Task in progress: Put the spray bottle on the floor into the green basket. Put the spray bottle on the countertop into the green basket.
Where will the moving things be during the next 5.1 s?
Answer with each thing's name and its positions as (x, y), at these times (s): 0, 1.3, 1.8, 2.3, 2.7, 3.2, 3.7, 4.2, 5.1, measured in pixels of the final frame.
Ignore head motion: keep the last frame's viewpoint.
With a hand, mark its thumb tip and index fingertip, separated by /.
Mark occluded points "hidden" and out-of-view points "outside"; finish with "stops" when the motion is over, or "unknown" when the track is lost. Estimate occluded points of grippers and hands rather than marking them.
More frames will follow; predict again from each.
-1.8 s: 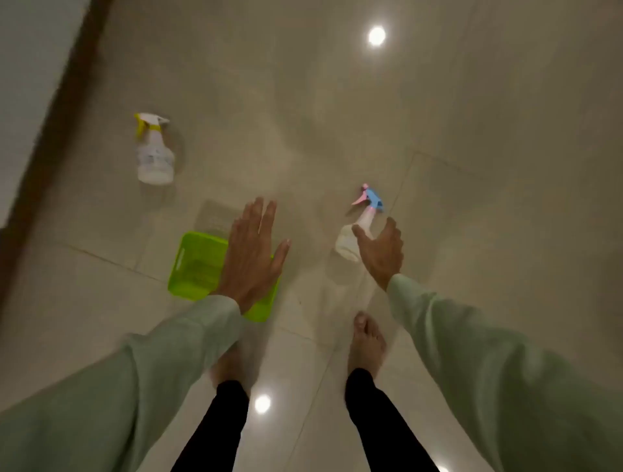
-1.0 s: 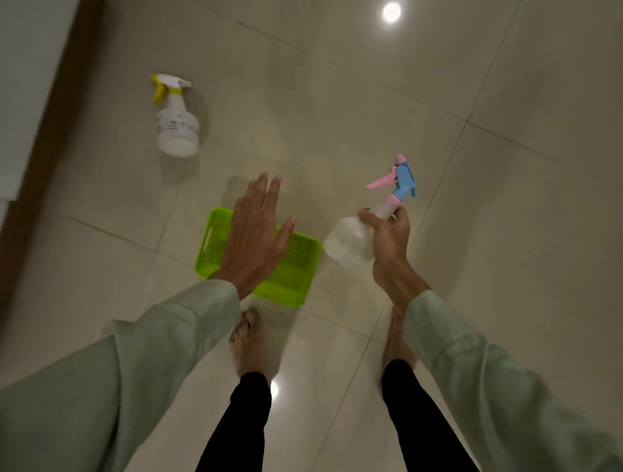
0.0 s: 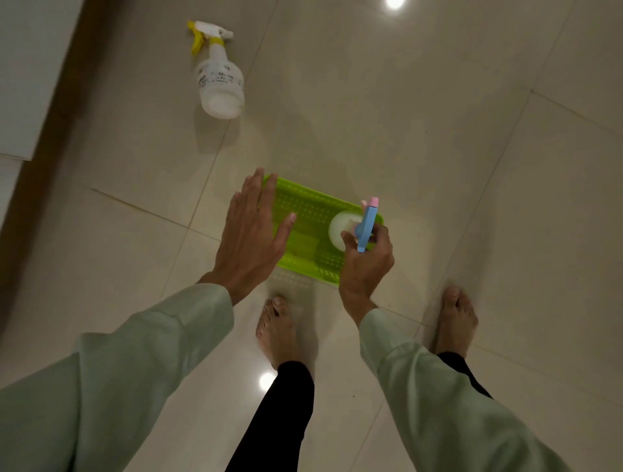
spray bottle with yellow and white head: (219, 78) (219, 78) (219, 78) (204, 99) (212, 107) (283, 213) stops
left hand: (291, 212)/(271, 174) (173, 82)/(126, 23) (131, 46)/(114, 17) (116, 48)/(104, 24) (70, 30)/outside (180, 198)/(172, 157) (189, 197)/(183, 161) (59, 202)/(39, 137) unknown
right hand: (343, 233)/(363, 227) (268, 86)/(315, 38) (188, 45)/(232, 40) (180, 76)/(187, 77) (192, 71)/(215, 66) (269, 212)/(285, 208) (256, 216)/(286, 203) (188, 249)/(236, 207) unknown

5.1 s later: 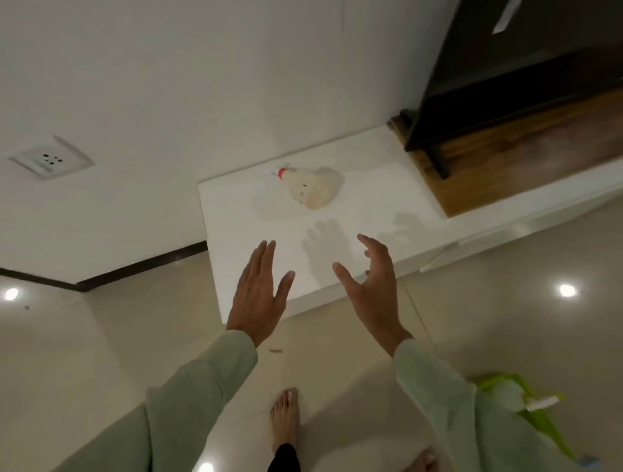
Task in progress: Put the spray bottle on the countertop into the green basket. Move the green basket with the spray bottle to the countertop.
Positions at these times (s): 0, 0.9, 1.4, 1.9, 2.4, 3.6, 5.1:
spray bottle with red collar and white head: (304, 185) (291, 206) (376, 281) (600, 455) outside (535, 438) (527, 435)
left hand: (290, 271)/(271, 241) (246, 216)/(235, 197) (322, 250)/(313, 222) (532, 363)/(518, 319) (555, 419)/(550, 386) (532, 412)/(533, 390) (553, 412)/(543, 395)
right hand: (336, 264)/(358, 236) (274, 212)/(300, 206) (366, 266)/(379, 256) (580, 424)/(592, 424) (564, 461)/outside (518, 425)/(551, 454) (543, 435)/(545, 444)

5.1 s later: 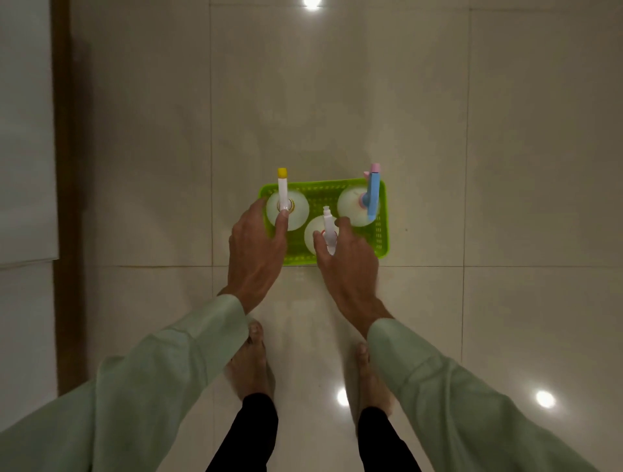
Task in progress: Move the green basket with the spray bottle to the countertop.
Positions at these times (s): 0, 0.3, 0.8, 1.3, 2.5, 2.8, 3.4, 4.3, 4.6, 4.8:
spray bottle with red collar and white head: (324, 235) (323, 235) outside stops
green plastic basket: (325, 221) (325, 221) (325, 221) (325, 222) outside hidden outside outside outside outside
left hand: (286, 206)/(271, 196) (282, 214)/(263, 203) (255, 234)/(243, 215) (269, 248)/(265, 218) unknown
right hand: (319, 230)/(335, 227) (323, 228)/(330, 232) (384, 232)/(393, 231) (380, 235)/(376, 217) unknown

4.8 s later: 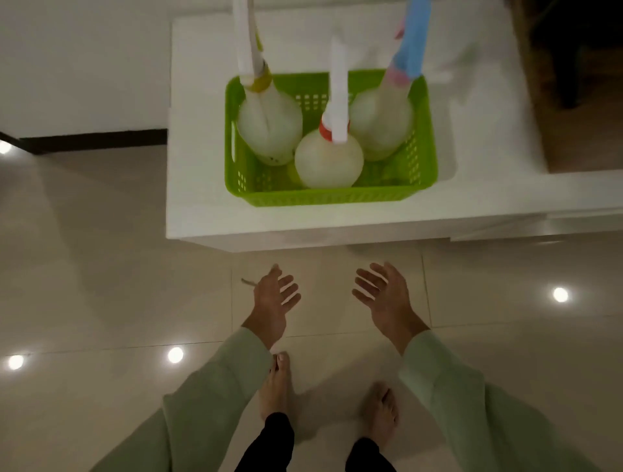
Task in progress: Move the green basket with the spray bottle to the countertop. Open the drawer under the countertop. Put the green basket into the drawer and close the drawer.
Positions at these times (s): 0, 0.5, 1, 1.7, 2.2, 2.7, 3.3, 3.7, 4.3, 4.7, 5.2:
green plastic basket: (330, 138) (330, 138) (330, 138) (330, 138) (330, 138) (330, 138) (329, 144) (357, 197) (398, 337) (391, 318) (381, 303)
white drawer: (316, 236) (332, 232) (347, 248) (361, 298) (366, 350) (369, 373) stops
left hand: (279, 266)/(286, 272) (265, 246)/(288, 245) (272, 270)/(292, 270) (329, 330)/(324, 298) (333, 384)/(328, 346) (277, 266)/(258, 243) (233, 181)/(243, 153) (251, 236)/(256, 197) (287, 333)/(285, 288) (291, 326)/(292, 281) (300, 313)/(298, 286)
right hand: (384, 265)/(369, 268) (389, 236)/(360, 237) (386, 258)/(364, 260) (386, 324)/(377, 296) (397, 380)/(383, 344) (423, 255)/(435, 228) (420, 168)/(401, 140) (452, 221)/(432, 194) (460, 329)/(448, 298) (441, 318)/(428, 292) (424, 310)/(413, 286)

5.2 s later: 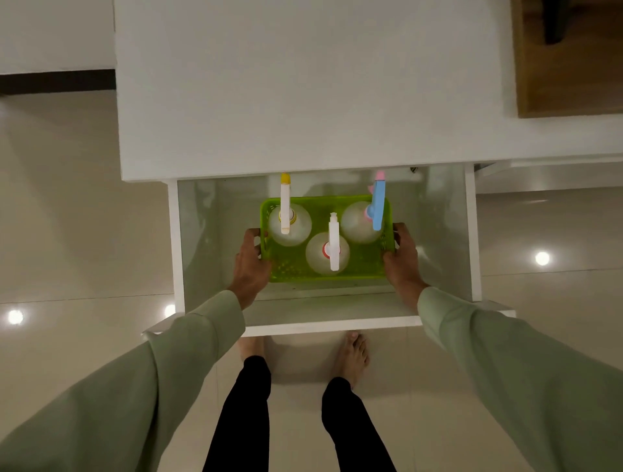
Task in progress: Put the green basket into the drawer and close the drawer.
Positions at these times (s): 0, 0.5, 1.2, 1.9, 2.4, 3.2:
green plastic basket: (327, 238) (318, 242) (312, 272) (312, 272) (312, 272) hidden
white drawer: (328, 313) (328, 313) (328, 313) (327, 316) (324, 280) (319, 182)
left hand: (269, 261)/(267, 234) (269, 269)/(267, 247) (269, 278)/(253, 249) (292, 340)/(302, 318) (281, 296)/(293, 277) (271, 182)/(286, 148)
right hand: (392, 259)/(383, 236) (380, 253)/(374, 238) (373, 263)/(386, 242) (367, 329)/(354, 312) (373, 287)/(360, 276) (391, 178)/(349, 135)

